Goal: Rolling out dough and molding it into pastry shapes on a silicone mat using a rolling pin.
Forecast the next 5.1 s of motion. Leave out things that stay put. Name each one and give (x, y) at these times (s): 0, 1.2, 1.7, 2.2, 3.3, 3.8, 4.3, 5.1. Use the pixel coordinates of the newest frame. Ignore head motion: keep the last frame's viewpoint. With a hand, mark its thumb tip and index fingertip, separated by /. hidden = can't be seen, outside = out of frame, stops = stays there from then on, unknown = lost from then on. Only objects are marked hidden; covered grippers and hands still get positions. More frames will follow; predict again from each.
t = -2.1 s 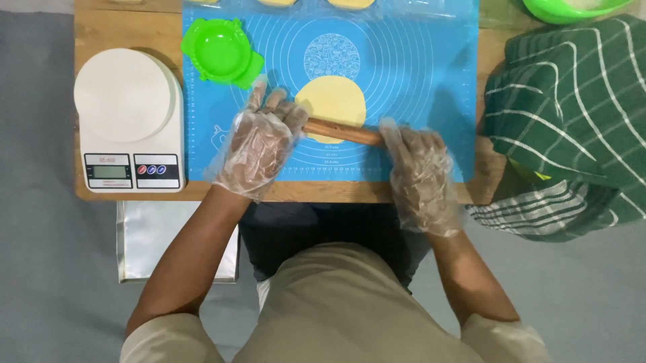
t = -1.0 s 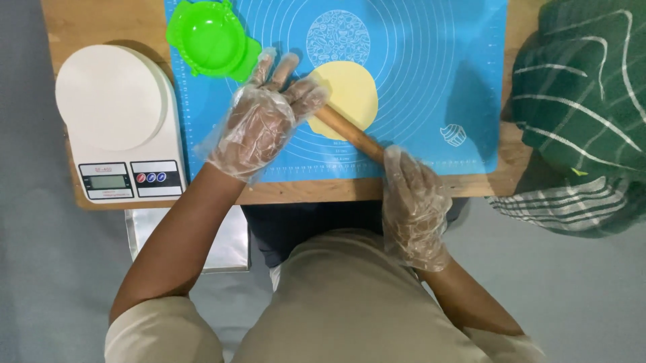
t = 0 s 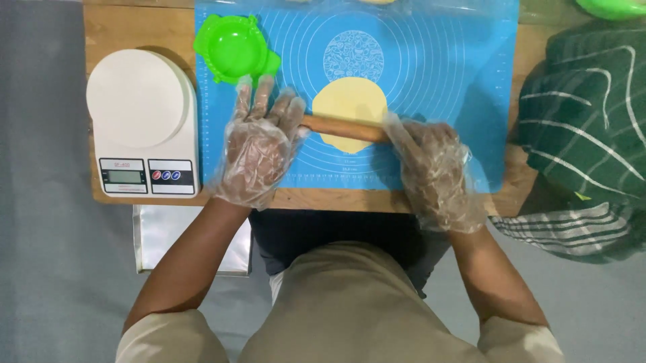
wooden rolling pin: (353, 130) (397, 114) (394, 100) (392, 130) (444, 139) (498, 122) stops
flat yellow dough round: (349, 113) (349, 113) (349, 113) (349, 113) (349, 113) (354, 113) (358, 133) (436, 143)
left hand: (311, 133)/(307, 97) (334, 99)/(332, 53) (328, 106)/(350, 85) (305, 100)/(318, 73) (312, 121)/(304, 99) (307, 73)/(300, 80) (316, 87)/(305, 64) (415, 158)/(409, 87)
right hand: (396, 139)/(392, 116) (432, 127)/(433, 109) (417, 115)/(437, 70) (433, 143)/(436, 123) (464, 164)/(464, 140) (403, 110)/(407, 79) (362, 116)/(348, 109) (430, 133)/(435, 114)

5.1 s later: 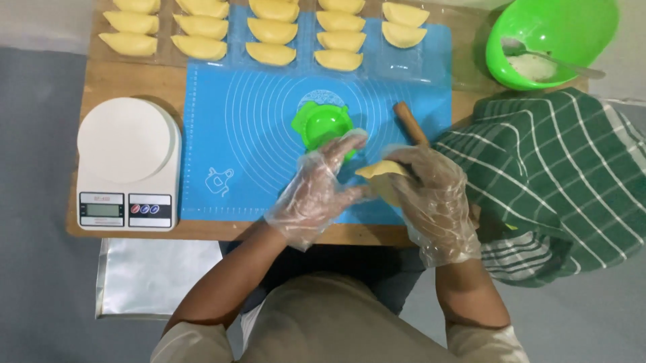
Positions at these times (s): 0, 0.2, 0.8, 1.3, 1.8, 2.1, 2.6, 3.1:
flat yellow dough round: (386, 178) (360, 183) (329, 135) (329, 128) (327, 127) (326, 126) (333, 129) (379, 128)
left hand: (374, 193)/(366, 134) (345, 175)/(341, 161) (311, 112)/(311, 109) (309, 105)/(309, 104) (308, 106)/(306, 106) (304, 107)/(305, 108) (310, 111)/(310, 107) (334, 136)/(328, 109)
right hand: (381, 170)/(384, 156) (367, 176)/(370, 160) (344, 115)/(345, 111) (340, 106)/(344, 103) (336, 107)/(345, 106) (338, 106)/(348, 107) (354, 104)/(362, 108) (378, 115)/(384, 108)

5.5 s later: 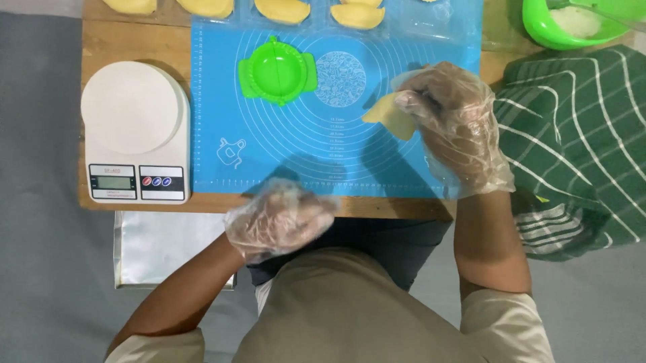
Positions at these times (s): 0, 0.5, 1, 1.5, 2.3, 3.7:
wooden rolling pin: (464, 136) (464, 136) (464, 136) (460, 130) (414, 126) (383, 131)
flat yellow dough round: (392, 114) (364, 111) (352, 114) (351, 122) stops
left hand: (323, 205)/(326, 198) (343, 90)/(346, 90) (322, 137)/(337, 116) (333, 153)/(336, 129) (327, 122)/(334, 86) (295, 95)/(318, 77)
right hand: (397, 93)/(402, 95) (383, 81)/(384, 87) (369, 131)/(375, 124) (413, 131)/(418, 110) (400, 136)/(401, 114) (397, 147)/(402, 127)

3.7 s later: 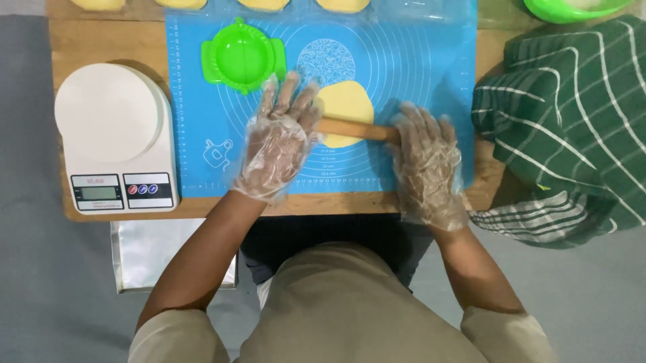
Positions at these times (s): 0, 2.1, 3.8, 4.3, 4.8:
wooden rolling pin: (371, 132) (361, 133) (366, 107) (371, 131) (356, 160)
left hand: (278, 95)/(301, 75) (302, 138)/(301, 107) (316, 145)/(316, 90) (288, 133)/(297, 90) (303, 143)/(315, 127)
right hand: (391, 143)/(394, 122) (373, 139)/(378, 107) (379, 109)/(386, 61) (385, 173)/(402, 131) (387, 178)/(384, 160)

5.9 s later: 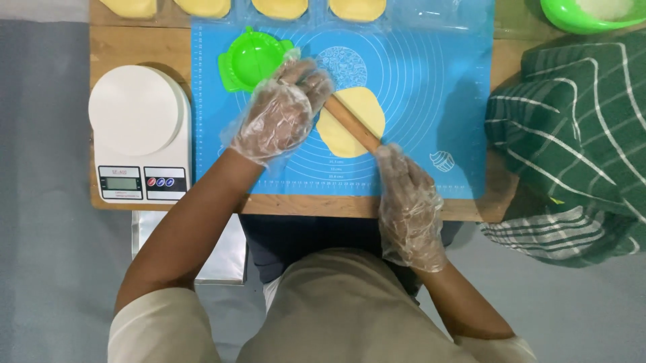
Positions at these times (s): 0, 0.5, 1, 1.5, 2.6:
wooden rolling pin: (358, 129) (357, 144) (360, 148) (353, 121) (370, 125)
left hand: (294, 76)/(309, 63) (299, 132)/(305, 86) (309, 143)/(310, 116) (317, 155)/(304, 121) (323, 136)/(324, 104)
right hand: (395, 175)/(386, 151) (393, 171)/(380, 152) (391, 159)/(392, 137) (392, 109)/(383, 84) (405, 147)/(413, 108)

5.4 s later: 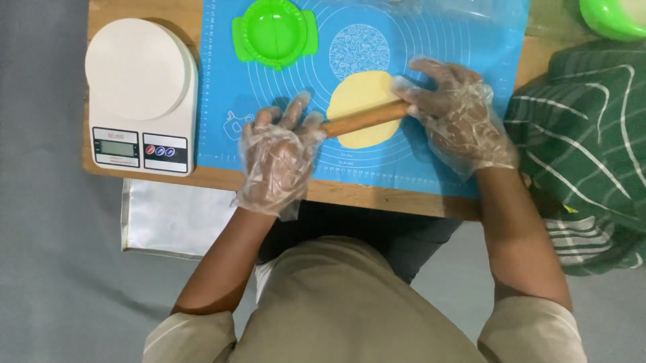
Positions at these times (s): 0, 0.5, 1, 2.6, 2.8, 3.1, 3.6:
wooden rolling pin: (365, 118) (367, 121) (361, 91) (363, 125) (361, 127) (361, 136) (376, 91)
left hand: (269, 141)/(282, 119) (318, 136)/(314, 114) (308, 102)/(313, 84) (279, 51)/(287, 40) (307, 100)/(320, 89) (299, 115)/(315, 96) (317, 104)/(323, 77)
right hand: (414, 108)/(399, 89) (408, 119)/(412, 74) (397, 72)/(407, 26) (381, 160)/(386, 137) (384, 164)/(383, 138) (394, 166)/(381, 143) (407, 94)/(418, 53)

